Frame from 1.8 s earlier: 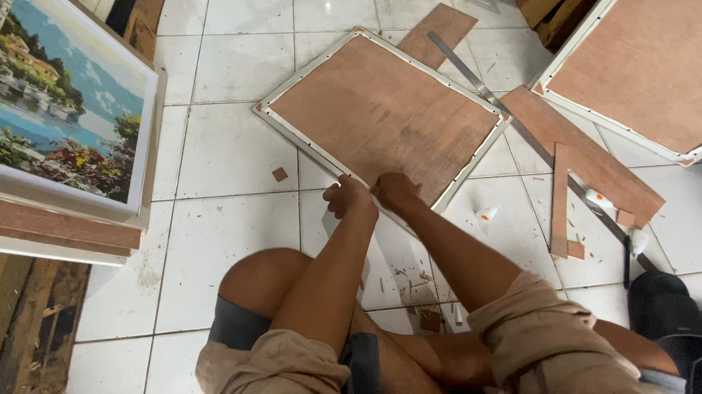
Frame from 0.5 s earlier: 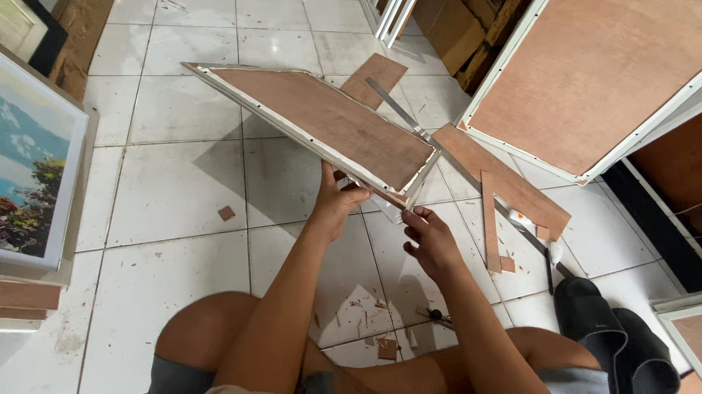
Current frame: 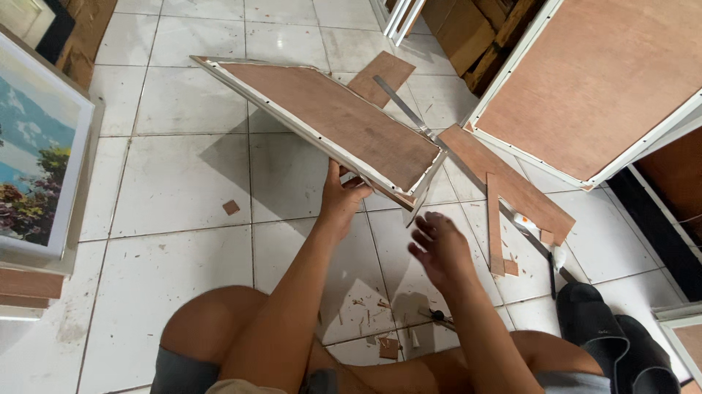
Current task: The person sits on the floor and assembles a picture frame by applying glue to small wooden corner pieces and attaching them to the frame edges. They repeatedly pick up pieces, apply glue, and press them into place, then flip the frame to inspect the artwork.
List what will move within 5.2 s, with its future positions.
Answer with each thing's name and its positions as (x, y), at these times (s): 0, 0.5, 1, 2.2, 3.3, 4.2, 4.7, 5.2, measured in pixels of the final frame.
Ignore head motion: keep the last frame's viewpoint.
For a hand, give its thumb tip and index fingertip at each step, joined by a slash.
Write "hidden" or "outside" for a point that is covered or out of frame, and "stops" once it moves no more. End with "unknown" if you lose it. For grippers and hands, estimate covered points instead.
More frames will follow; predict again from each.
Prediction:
white-framed orange boat painting with plywood back: (329, 124) (330, 126) (332, 128) (532, 17) outside (608, 206) (608, 180) (548, 81)
left hand: (373, 190)/(335, 146) (368, 187)/(341, 148) (362, 194)/(347, 149) (360, 149)/(384, 153) (509, 136)/(485, 156) (476, 130)/(480, 132) (486, 107)/(487, 112) (516, 118)/(503, 125)
right hand: (426, 216)/(425, 215) (444, 215)/(418, 213) (409, 190)/(412, 166) outside outside outside outside (692, 193)/(654, 173)

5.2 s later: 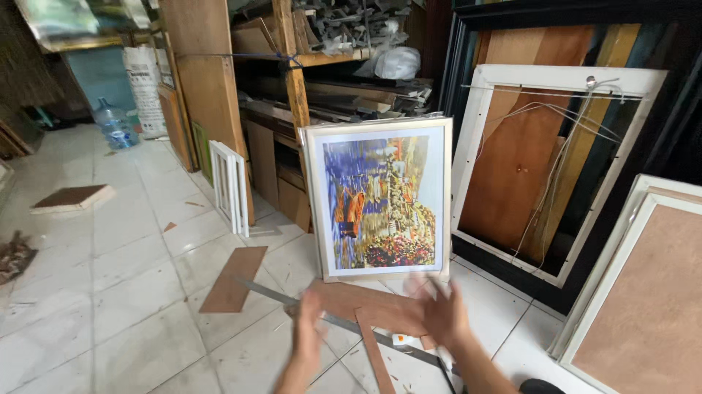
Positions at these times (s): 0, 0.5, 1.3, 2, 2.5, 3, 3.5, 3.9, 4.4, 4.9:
white-framed lake landscape painting with plywood back: outside outside outside hidden hidden outside outside (134, 388) outside outside
left hand: (303, 295)/(314, 292) outside outside unknown
right hand: (451, 278)/(426, 273) (421, 386)/(422, 385) outside unknown

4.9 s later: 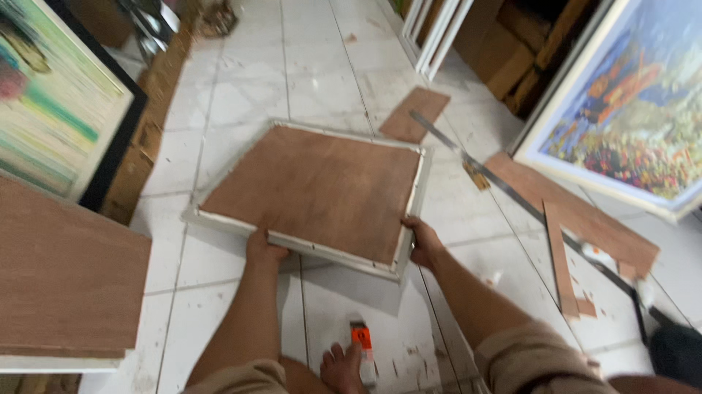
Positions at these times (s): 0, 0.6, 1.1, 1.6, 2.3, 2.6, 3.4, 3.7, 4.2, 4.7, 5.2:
black utility knife: (508, 368) (508, 368) (508, 368) (508, 368) (508, 368) (508, 368) (508, 368) (508, 368) (491, 332) (445, 288) (443, 287)
small plywood square: (586, 308) (586, 308) (586, 308) (585, 313) hidden hidden (452, 314) (447, 310) (444, 298) (441, 287) (438, 288)
small plywood square: (626, 269) (626, 269) (626, 269) (626, 269) (632, 272) (591, 285) (470, 326) (419, 343) stops
left hand: (274, 212)/(278, 209) (244, 246)/(261, 251) (330, 211)/(334, 214) (436, 289)/(436, 258) (445, 290)/(445, 280) (447, 293)/(447, 279) (429, 346)/(427, 337) (432, 321)/(423, 310) (444, 295)/(437, 304) (434, 292)/(441, 292) (434, 294)/(438, 292)
right hand: (396, 218)/(388, 218) (426, 231)/(433, 234) (594, 283)/(589, 281) (595, 319)/(601, 316) (630, 270)/(639, 282) (598, 247)/(599, 247) (457, 307)/(452, 298) (506, 352)/(500, 331) (482, 332)/(484, 333) (446, 293)/(452, 301) (448, 288)/(454, 300)

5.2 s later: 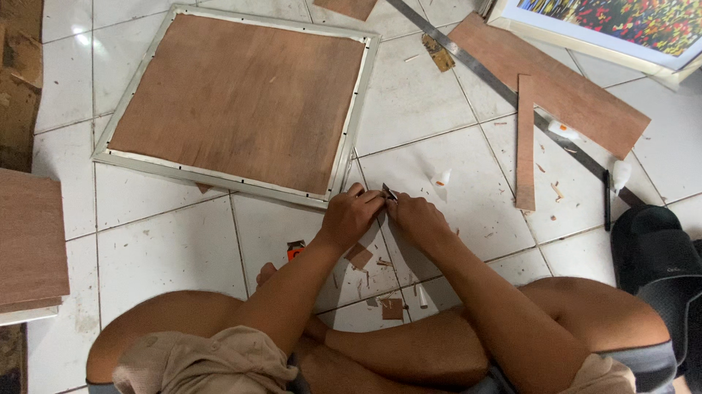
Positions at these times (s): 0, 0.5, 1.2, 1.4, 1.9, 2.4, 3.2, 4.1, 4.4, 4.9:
black utility knife: (391, 196) (391, 199) (426, 218) (421, 206) (408, 200) (402, 199) (402, 201) (425, 204) (430, 204) (416, 206)
small plywood square: (381, 199) (382, 202) (392, 202) (391, 203) (397, 202) (396, 202) hidden (405, 248) (407, 255) (399, 217)
left hand: (377, 206)/(381, 203) (379, 202)/(378, 203) (392, 206)/(387, 202) (384, 193)/(384, 192) (388, 209)/(394, 207) (390, 206)/(393, 206) (391, 202)/(389, 205) (393, 200)/(395, 200) (405, 268)/(407, 247) (399, 221)/(395, 215)
right hand: (390, 198)/(402, 209) (386, 201)/(396, 215) (421, 228)/(419, 247) (419, 214)/(419, 233) (399, 200)/(409, 214) (402, 205)/(413, 216) (400, 205)/(410, 219) (411, 217)/(416, 209) (426, 225)/(430, 209) (402, 219)/(412, 212)

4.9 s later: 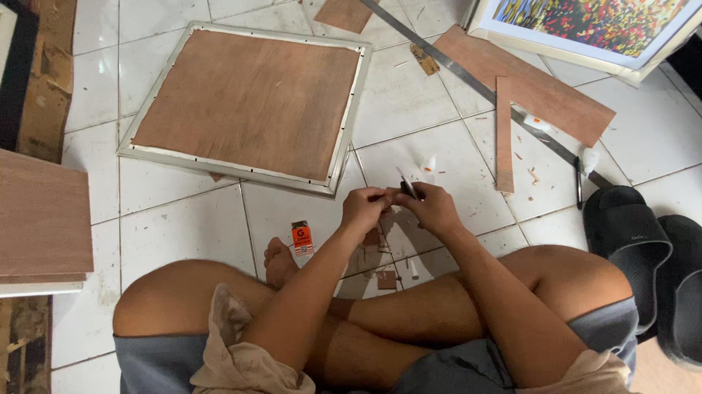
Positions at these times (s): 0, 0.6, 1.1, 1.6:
black utility knife: (408, 187) (418, 200) (399, 199) (416, 183)
small plywood square: (393, 196) (388, 206) (395, 221) (402, 235)
small plywood square: (372, 236) (372, 236) (382, 213) (391, 192)
left hand: (393, 199)/(389, 195) (391, 204)/(387, 200) (373, 230)/(376, 228) (390, 202)/(392, 179)
right hand: (395, 195)/(404, 192) (406, 216)/(423, 222) (395, 211)/(402, 194) (405, 191)/(418, 191)

